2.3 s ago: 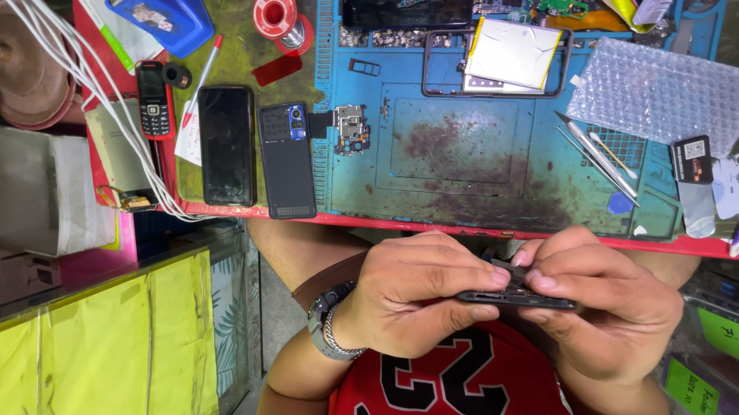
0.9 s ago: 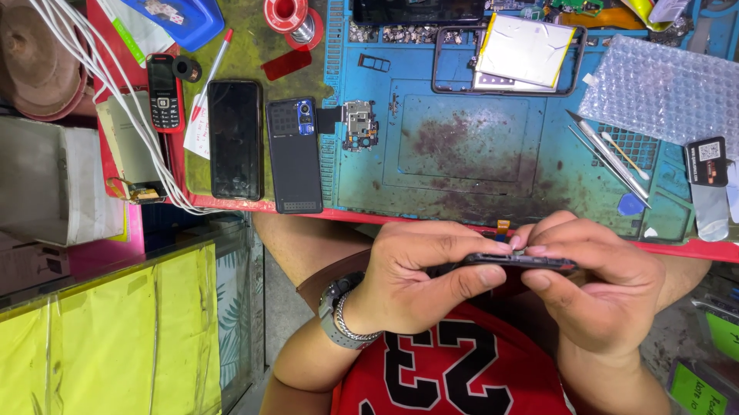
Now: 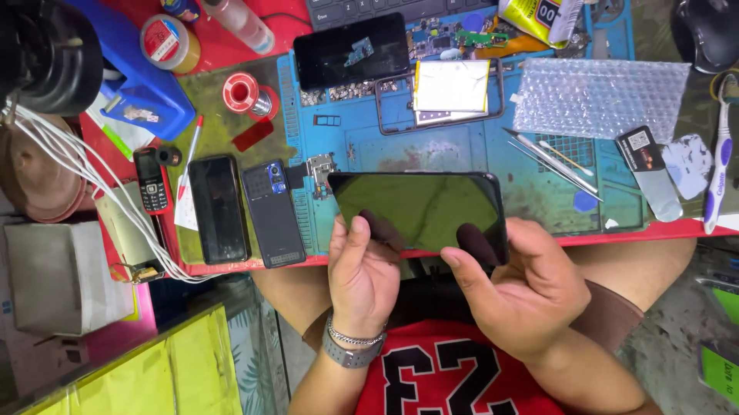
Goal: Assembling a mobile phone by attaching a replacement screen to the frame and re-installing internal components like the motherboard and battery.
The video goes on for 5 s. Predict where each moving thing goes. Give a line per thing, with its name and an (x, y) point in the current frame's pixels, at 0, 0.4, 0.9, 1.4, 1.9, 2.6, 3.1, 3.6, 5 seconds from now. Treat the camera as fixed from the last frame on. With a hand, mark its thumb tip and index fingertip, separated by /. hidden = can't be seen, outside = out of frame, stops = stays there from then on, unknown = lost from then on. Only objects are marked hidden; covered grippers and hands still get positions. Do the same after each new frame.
open smartphone with black screen: (419, 213) (422, 222) (419, 223) (420, 225) (415, 231) (479, 238) (513, 231) (514, 242) (432, 254)
left hand: (363, 222)/(356, 217) (365, 231)/(356, 215) (364, 232)/(351, 213) (365, 235)/(346, 216) (359, 244)/(328, 206) (428, 291)/(403, 252) (432, 287)/(412, 254) (435, 295)/(416, 260) (402, 230)/(400, 222)
right hand: (450, 252)/(489, 225) (460, 254)/(495, 245) (464, 252)/(497, 245) (476, 251)/(494, 241) (492, 249)/(500, 250) (435, 257)/(431, 241) (458, 262)/(457, 244) (495, 271)/(495, 245) (459, 271)/(465, 239)

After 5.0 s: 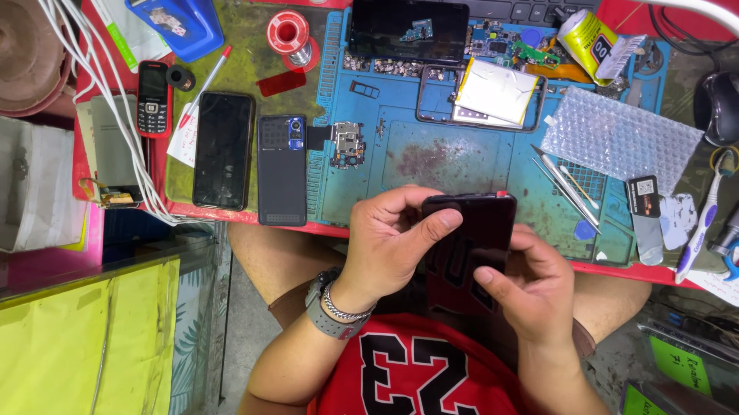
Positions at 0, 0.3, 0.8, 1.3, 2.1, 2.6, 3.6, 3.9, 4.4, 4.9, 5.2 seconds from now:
open smartphone with black screen: (465, 248) (471, 253) (458, 247) (447, 211) (459, 219) (465, 227) (467, 231) (469, 233) (466, 240) (506, 308) (511, 321)
left hand: (455, 215)/(451, 208) (470, 234)/(463, 220) (453, 218)/(449, 205) (403, 196)/(427, 170) (446, 225)/(446, 194) (450, 230)/(456, 206) (452, 231)/(454, 192) (452, 234)/(456, 198) (450, 242)/(450, 211) (460, 301)/(485, 287) (462, 314)/(492, 299)
right hand: (480, 271)/(491, 242) (489, 247)/(504, 222) (481, 265)/(499, 211) (476, 247)/(471, 247) (490, 270)/(501, 261) (459, 251)/(469, 243) (461, 258)/(474, 249) (457, 253)/(468, 245) (462, 267)/(481, 256) (484, 303)/(497, 286) (491, 312)/(501, 295)

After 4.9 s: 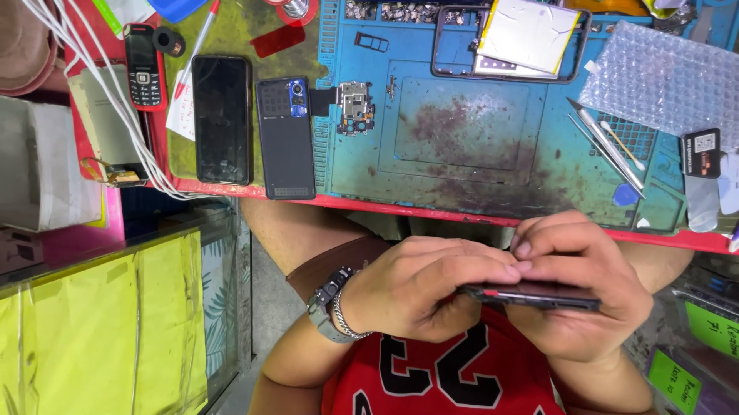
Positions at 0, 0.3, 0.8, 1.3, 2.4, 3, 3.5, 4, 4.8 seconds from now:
open smartphone with black screen: (531, 293) (537, 308) (535, 309) (516, 277) (479, 211) (489, 218) (496, 230) stops
left hand: (477, 283)/(507, 270) (480, 299)/(516, 284) (488, 315)/(518, 289) (477, 280)/(501, 255) (459, 210)/(469, 166) (466, 223)/(478, 173) (472, 234)/(490, 190) (471, 230)/(487, 192) (484, 246)/(487, 179)
right hand: (506, 286)/(521, 267) (514, 297)/(526, 276) (490, 312)/(521, 280) (489, 273)/(508, 258) (465, 263)/(484, 215) (467, 258)/(479, 226) (468, 252)/(474, 228) (478, 249)/(498, 247) (478, 265)/(488, 224)

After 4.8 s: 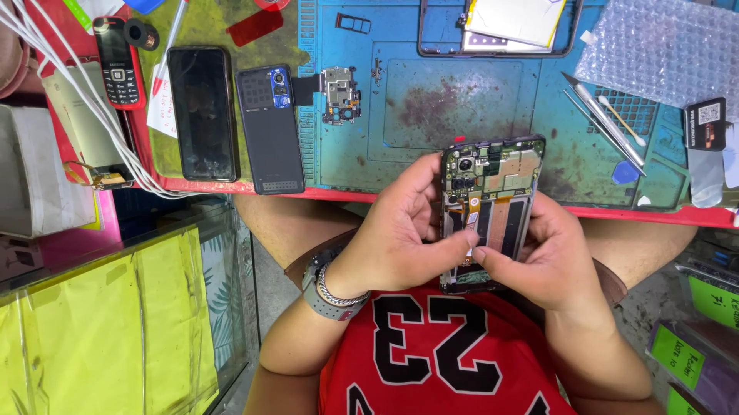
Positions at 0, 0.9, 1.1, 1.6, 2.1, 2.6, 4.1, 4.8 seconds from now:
open smartphone with black screen: (488, 214) (488, 214) (492, 217) (495, 227) (494, 217) (455, 203) (403, 165) (412, 154)
left hand: (477, 233)/(478, 162) (476, 222)/(480, 162) (479, 229)/(483, 169) (474, 248)/(488, 184) (473, 239)/(485, 181) (444, 195)/(440, 153) (385, 175)/(377, 160) (395, 168)/(381, 144)
right hand: (473, 251)/(483, 209) (461, 250)/(475, 201) (468, 246)/(480, 214) (472, 235)/(477, 220) (478, 218)/(484, 221) (477, 201)/(485, 178) (446, 227)/(459, 204) (446, 199)/(463, 203)

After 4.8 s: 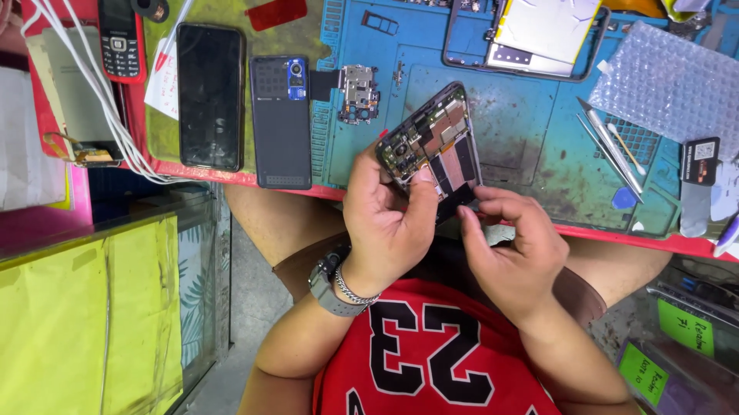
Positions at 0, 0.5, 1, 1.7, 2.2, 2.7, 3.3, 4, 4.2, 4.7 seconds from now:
open smartphone with black screen: (436, 159) (441, 161) (456, 171) (421, 147) (398, 173) (423, 161) (468, 165) (477, 174) stops
silver phone battery with yellow edge: (546, 25) (546, 25) (546, 25) (546, 25) (542, 6) (594, 180) (494, 202) (489, 208) stops
left hand: (419, 171)/(409, 146) (425, 178)/(412, 148) (433, 185)/(424, 152) (404, 136)/(397, 105) (386, 159)/(385, 130) (407, 158)/(410, 123) (452, 159)/(454, 120) (456, 181)/(466, 129) (459, 186)/(469, 125) (462, 188)/(466, 126)
right hand: (463, 206)/(481, 212) (477, 208)/(501, 216) (472, 207)/(500, 198) (486, 222)/(478, 223) (545, 58)/outside (571, 170)/(571, 162) (508, 209)/(508, 197) (503, 212)/(503, 191) (501, 212)/(502, 190) (501, 220)/(511, 194)

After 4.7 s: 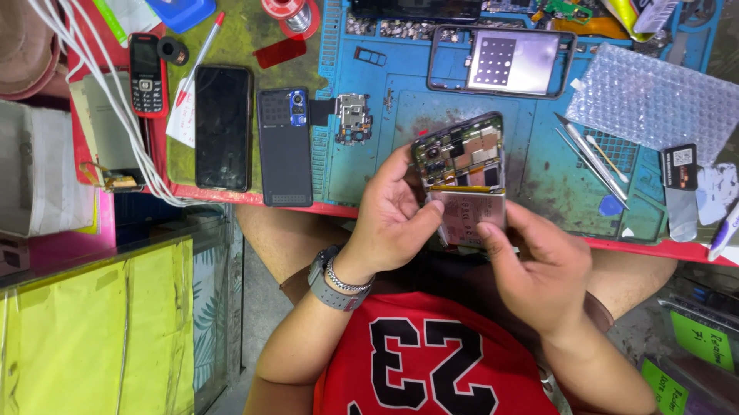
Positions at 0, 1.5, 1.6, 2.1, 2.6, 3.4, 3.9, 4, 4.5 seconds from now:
open smartphone with black screen: (462, 184) (459, 183) (458, 182) (522, 185) (495, 204) (485, 212) (486, 215) (477, 208) (491, 210)
silver phone battery with yellow edge: (468, 218) (467, 207) (464, 206) (511, 210) (490, 229) (488, 236) (486, 239) (480, 231) (486, 238)
left hand: (445, 197)/(444, 142) (447, 194)/(439, 140) (448, 190)/(439, 140) (257, 125)/(192, 56) (478, 245)/(470, 228) (484, 240)/(464, 241) (476, 241)/(463, 236) (472, 232)/(459, 228) (460, 226)/(454, 232)
right hand: (484, 226)/(491, 202) (483, 226)/(504, 202) (481, 228)/(500, 203) (498, 232)/(510, 206) (485, 252)/(496, 224) (502, 251)/(500, 248) (508, 219)/(508, 218) (494, 236)/(496, 222) (495, 275)/(497, 240)

